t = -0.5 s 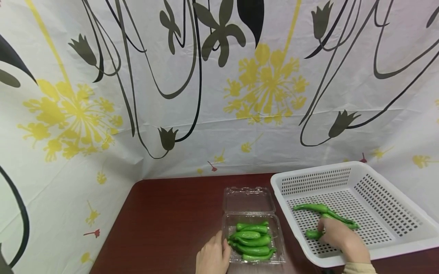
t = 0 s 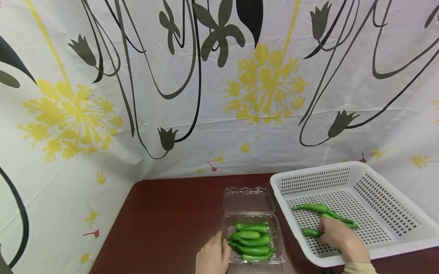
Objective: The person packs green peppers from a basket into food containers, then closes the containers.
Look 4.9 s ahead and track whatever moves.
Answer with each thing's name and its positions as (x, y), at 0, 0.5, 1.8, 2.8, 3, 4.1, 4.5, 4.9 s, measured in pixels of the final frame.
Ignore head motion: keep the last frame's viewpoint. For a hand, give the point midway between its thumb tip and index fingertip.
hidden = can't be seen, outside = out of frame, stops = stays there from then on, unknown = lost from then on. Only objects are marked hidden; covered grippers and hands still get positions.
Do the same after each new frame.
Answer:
curved green pepper: (315, 233) (316, 224) (319, 203) (319, 198) (318, 197) (300, 200) (294, 201) (288, 204)
right hand: (324, 237) (324, 228) (325, 208) (322, 200) (321, 199) (305, 203) (299, 205) (293, 207)

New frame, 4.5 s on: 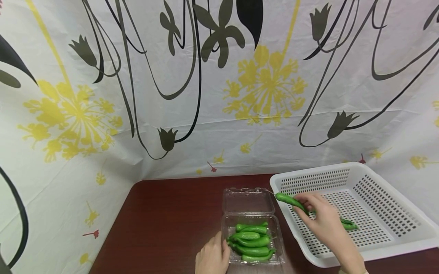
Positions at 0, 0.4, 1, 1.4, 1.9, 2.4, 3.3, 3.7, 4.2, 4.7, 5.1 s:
curved green pepper: (294, 202) (288, 204) (278, 209) (272, 211) (266, 214) (261, 218) (255, 226) (253, 230) stops
right hand: (298, 206) (293, 207) (283, 212) (278, 214) (272, 218) (268, 221) (262, 227) (259, 231) stops

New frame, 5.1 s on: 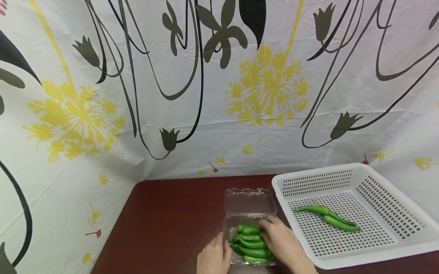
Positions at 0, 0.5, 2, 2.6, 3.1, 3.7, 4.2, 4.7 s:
right hand: (264, 233) (264, 227) (284, 208) (302, 203) (311, 202) (315, 203) (318, 206) (321, 208)

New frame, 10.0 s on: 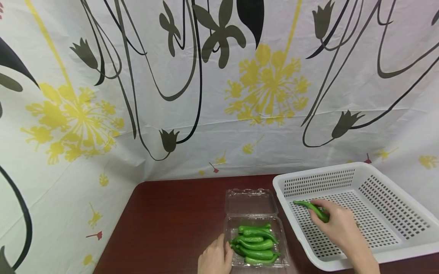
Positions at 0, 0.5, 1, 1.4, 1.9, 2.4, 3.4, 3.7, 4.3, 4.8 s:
plump light green pepper: (320, 213) (318, 213) (316, 212) (313, 212) (308, 213) (303, 215) (284, 220) (280, 221) (274, 225) (268, 228)
right hand: (315, 208) (312, 207) (311, 207) (309, 208) (305, 209) (298, 212) (281, 218) (278, 220) (272, 225) (267, 228)

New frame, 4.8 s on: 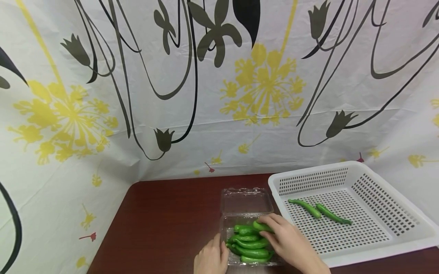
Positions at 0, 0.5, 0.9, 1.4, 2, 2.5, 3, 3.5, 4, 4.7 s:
curved green pepper: (250, 231) (250, 231) (250, 231) (250, 231) (250, 231) (246, 225) (258, 218) (262, 215) (261, 217) (248, 231)
plump light green pepper: (264, 227) (258, 232) (255, 236) (253, 238) (251, 241) (249, 240) (249, 238) (249, 235) (249, 235) (249, 242)
right hand: (262, 227) (256, 233) (255, 236) (254, 240) (254, 243) (254, 242) (255, 238) (257, 237) (257, 237) (256, 242)

